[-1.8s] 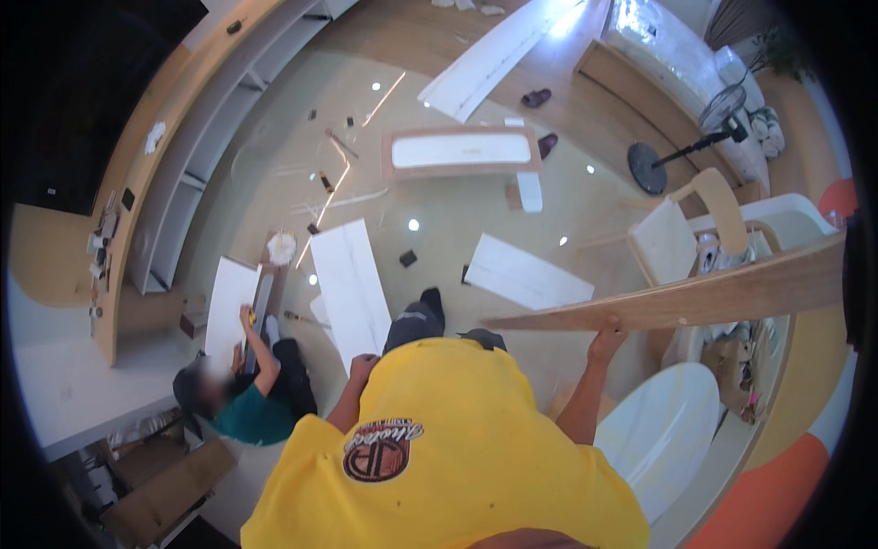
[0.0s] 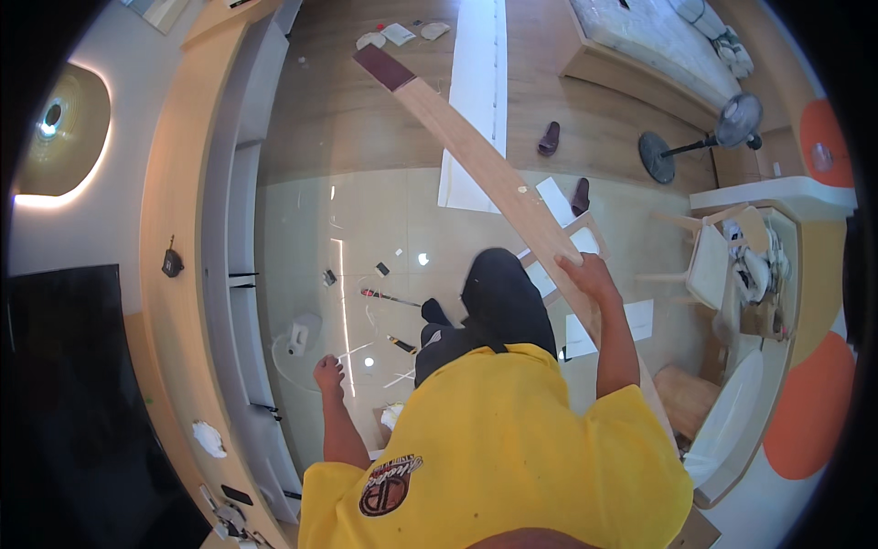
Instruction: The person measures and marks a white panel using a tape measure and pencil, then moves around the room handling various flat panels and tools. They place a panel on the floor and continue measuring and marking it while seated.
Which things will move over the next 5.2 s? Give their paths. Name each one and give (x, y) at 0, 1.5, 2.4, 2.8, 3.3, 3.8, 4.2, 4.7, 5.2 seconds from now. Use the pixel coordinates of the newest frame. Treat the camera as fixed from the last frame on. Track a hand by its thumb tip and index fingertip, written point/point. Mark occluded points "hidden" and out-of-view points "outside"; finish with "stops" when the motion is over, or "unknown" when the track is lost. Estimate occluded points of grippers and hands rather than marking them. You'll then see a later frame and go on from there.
long wooden plank with dark tip: (556, 250) (474, 58) (438, 36) (431, 44) (445, 102) (482, 124) (464, 122) (486, 134) (476, 130)
maroon slipper: (549, 137) (549, 137) (549, 137) (549, 137) (549, 137) (573, 159) (579, 168) stops
maroon slipper: (580, 196) (580, 196) (580, 196) (580, 196) (580, 196) (608, 128) (591, 200) stops
left hand: (335, 357)/(336, 355) (339, 44)/(337, 50) (433, 6)/(432, 10) (443, 17)/(442, 22) (446, 19)/(444, 23) (444, 23)/(441, 27) stops
right hand: (560, 260)/(574, 265) (467, 50)/(485, 78) (443, 25)/(439, 47) (445, 34)/(433, 60) (458, 95)/(442, 117) (498, 116)/(476, 138) (483, 116)/(460, 134) (502, 127)/(479, 148) (492, 126)/(470, 142)

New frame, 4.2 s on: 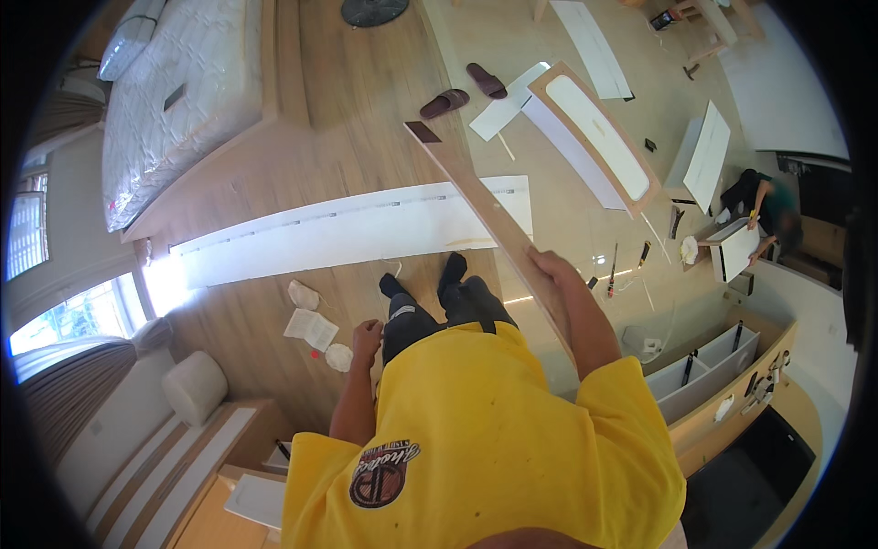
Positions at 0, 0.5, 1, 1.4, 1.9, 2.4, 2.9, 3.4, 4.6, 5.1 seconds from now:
long wooden plank with dark tip: (530, 264) (544, 239) (534, 248) (540, 232) (540, 257) (525, 239) (433, 263) (382, 263) (457, 267) (457, 252)
left hand: (381, 323)/(380, 322) (378, 327)/(378, 326) (380, 322)/(378, 321) (380, 329)/(378, 328) (381, 319)/(380, 319) (371, 323)/(368, 320) (346, 296)/(349, 291) (287, 322)/(289, 320) (358, 266)/(356, 258) (378, 247)/(378, 237)
right hand: (525, 246)/(536, 262) (541, 225)/(553, 241) (534, 234)/(543, 250) (537, 219)/(553, 236) (544, 244)/(556, 259) (527, 232)/(552, 242) (433, 271)/(468, 272) (373, 275)/(411, 274) (470, 270)/(470, 275) (460, 260)/(468, 266)

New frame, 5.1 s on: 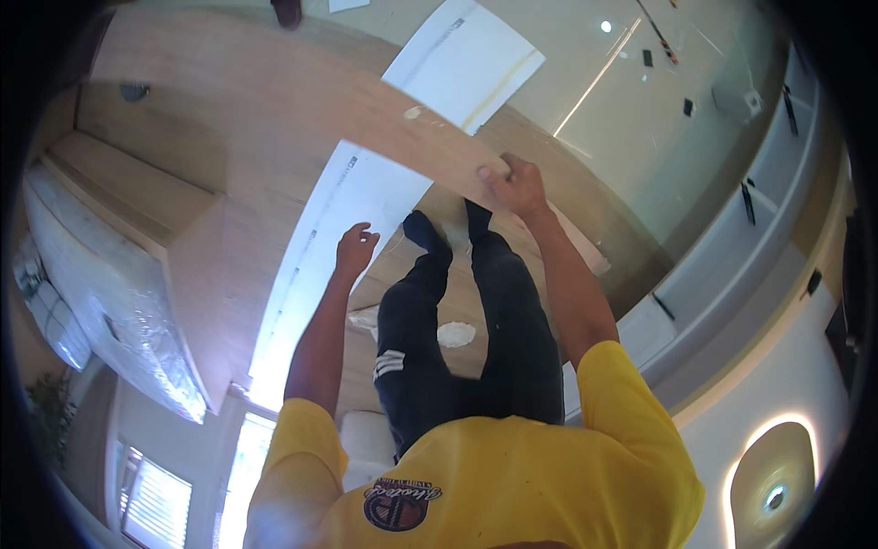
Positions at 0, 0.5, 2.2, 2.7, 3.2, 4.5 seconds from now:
long wooden plank with dark tip: (466, 162) (496, 133) (479, 133) (435, 137) (470, 172) (470, 172)
long white laminate sheet: (350, 220) (350, 220) (347, 211) (346, 189) (346, 169) (369, 210)
left hand: (375, 237)/(365, 226) (389, 106)/(372, 95) (205, 213)/(179, 195) unknown
right hand: (480, 173)/(498, 165) (488, 130)/(507, 136) (471, 121)/(489, 120) (442, 148)/(457, 143) (461, 150)/(431, 146) (529, 70)/(531, 59)

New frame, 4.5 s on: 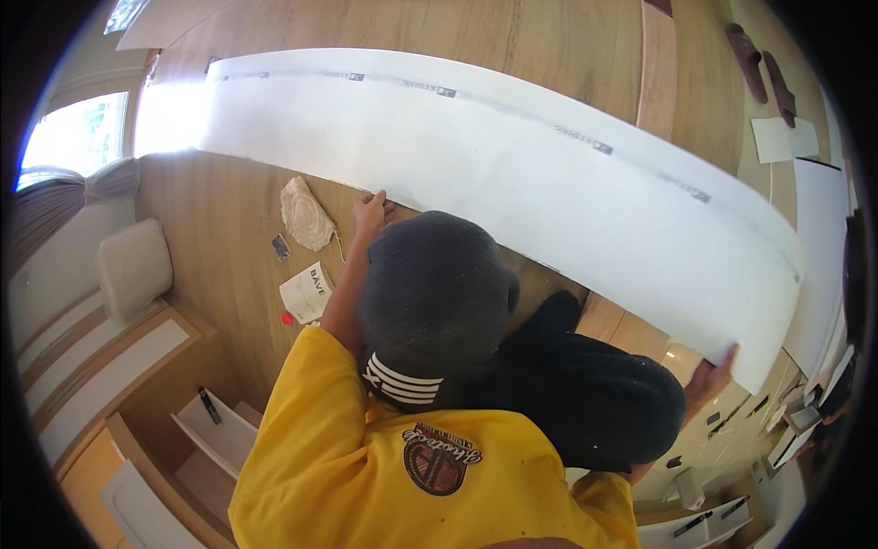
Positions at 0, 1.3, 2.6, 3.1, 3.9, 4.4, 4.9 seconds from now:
long wooden plank with dark tip: (656, 103) (656, 103) (656, 103) (656, 103) (656, 103) (656, 103) (616, 314)
long white laminate sheet: (508, 165) (567, 189) (617, 218) (626, 218) (634, 229) stops
left hand: (383, 192)/(380, 194) (438, 207)/(424, 171) (430, 154)/(410, 115) (444, 193)/(417, 149) (435, 216)/(424, 176) (430, 215)/(420, 176) unknown
right hand: (737, 349)/(735, 341) (673, 361)/(671, 349) (671, 333)/(671, 336) (701, 335)/(701, 339) (706, 326)/(702, 326) (579, 331)/(605, 325) (551, 346)/(584, 341)

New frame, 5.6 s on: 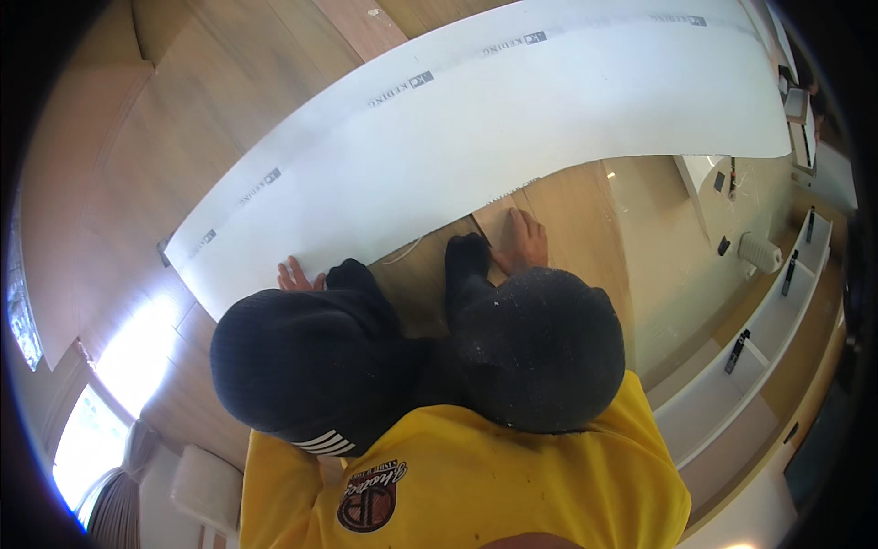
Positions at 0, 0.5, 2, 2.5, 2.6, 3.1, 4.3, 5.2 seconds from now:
long wooden plank with dark tip: (494, 213) (379, 24) stops
long white laminate sheet: (466, 121) (470, 131) (461, 107) (414, 133) (414, 134) (478, 100) (542, 74) (537, 77)
left hand: (324, 275)/(289, 259) (274, 289)/(255, 285) (290, 261)/(263, 244) (356, 217)/(316, 168) (356, 217)/(315, 168) (347, 220)/(319, 169) (330, 191)/(313, 124) (315, 168)/(304, 138)
right hand: (494, 250)/(518, 210) (536, 202)/(548, 198) (545, 148)/(551, 151) (561, 141)/(565, 140) (559, 145)/(565, 144) (544, 146)/(549, 153) (528, 154)/(540, 174) (530, 157)/(539, 176)

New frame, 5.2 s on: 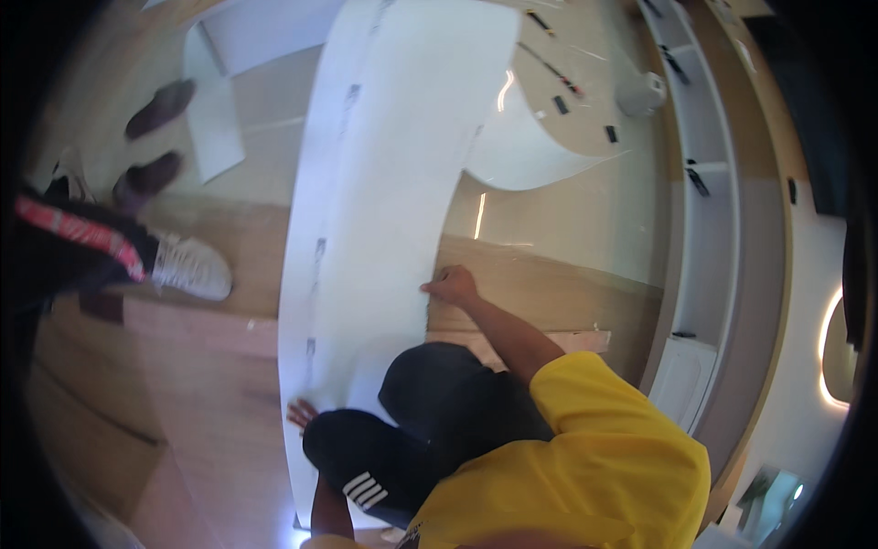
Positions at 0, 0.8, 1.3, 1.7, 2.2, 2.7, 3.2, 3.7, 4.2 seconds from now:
long white laminate sheet: (370, 233) (361, 247) (364, 247) (366, 239) (371, 229) (371, 230) (370, 229) (367, 279) (369, 295)
left hand: (321, 408)/(297, 398) (337, 399)/(306, 393) (339, 395)/(306, 390) (333, 398)/(304, 392) (323, 404)/(300, 391) (315, 406)/(297, 394) (321, 409)/(300, 394) (343, 400)/(310, 393) (338, 406)/(307, 393)

